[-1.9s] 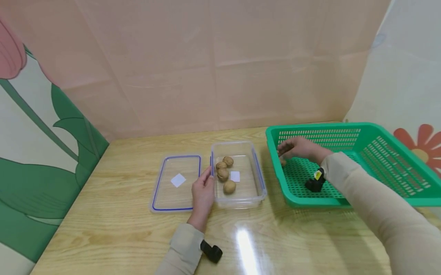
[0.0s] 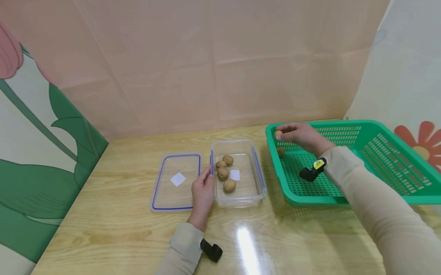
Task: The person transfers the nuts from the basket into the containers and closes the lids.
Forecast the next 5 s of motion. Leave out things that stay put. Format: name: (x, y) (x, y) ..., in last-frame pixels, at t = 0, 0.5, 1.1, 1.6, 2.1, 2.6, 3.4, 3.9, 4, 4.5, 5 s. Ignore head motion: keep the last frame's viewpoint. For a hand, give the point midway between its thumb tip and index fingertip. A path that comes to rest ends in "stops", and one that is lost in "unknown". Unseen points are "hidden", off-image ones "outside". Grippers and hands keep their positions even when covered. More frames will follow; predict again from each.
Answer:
brown walnut: (278, 135) (271, 132) (252, 136) (237, 147) (227, 160) (225, 195) stops
right hand: (284, 133) (277, 130) (259, 135) (243, 145) (234, 160) (233, 162) (255, 144) (277, 135) (280, 134) (291, 136) (288, 144)

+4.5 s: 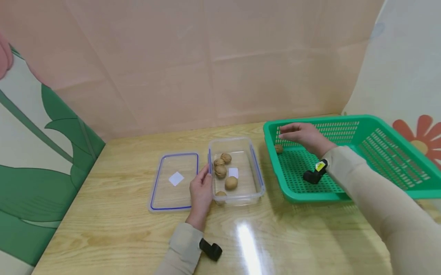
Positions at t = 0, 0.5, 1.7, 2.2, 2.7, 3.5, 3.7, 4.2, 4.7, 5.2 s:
brown walnut: (278, 149) (278, 149) (278, 145) (282, 134) (281, 126) (257, 126) (250, 128) (236, 137) (231, 182) (231, 182)
right hand: (288, 133) (286, 141) (284, 145) (287, 132) (287, 124) (264, 123) (257, 126) (242, 136) (236, 146) (232, 146)

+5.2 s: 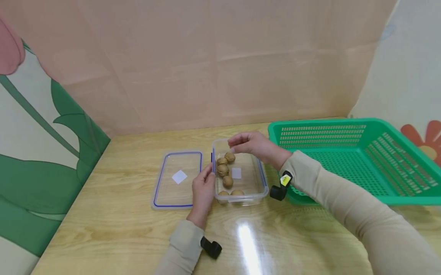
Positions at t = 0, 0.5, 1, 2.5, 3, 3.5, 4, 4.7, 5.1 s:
clear lid with blue trim: (179, 179) (179, 179) (179, 179) (172, 180) (176, 164) (219, 159) (239, 148) (246, 145) (238, 154)
left hand: (220, 168) (201, 163) (162, 164) (156, 179) (157, 165) (197, 157) (216, 149) (214, 154) (211, 154)
right hand: (237, 146) (216, 142) (204, 153) (204, 172) (211, 157) (254, 156) (277, 148) (288, 145) (280, 152)

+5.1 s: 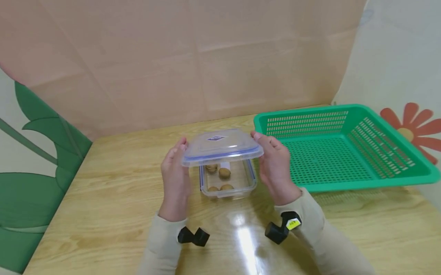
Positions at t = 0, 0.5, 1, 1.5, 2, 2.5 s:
clear lid with blue trim: (222, 147) (217, 157) (219, 160) stops
left hand: (194, 148) (192, 163) (198, 166) (204, 165) stops
right hand: (265, 142) (257, 160) stops

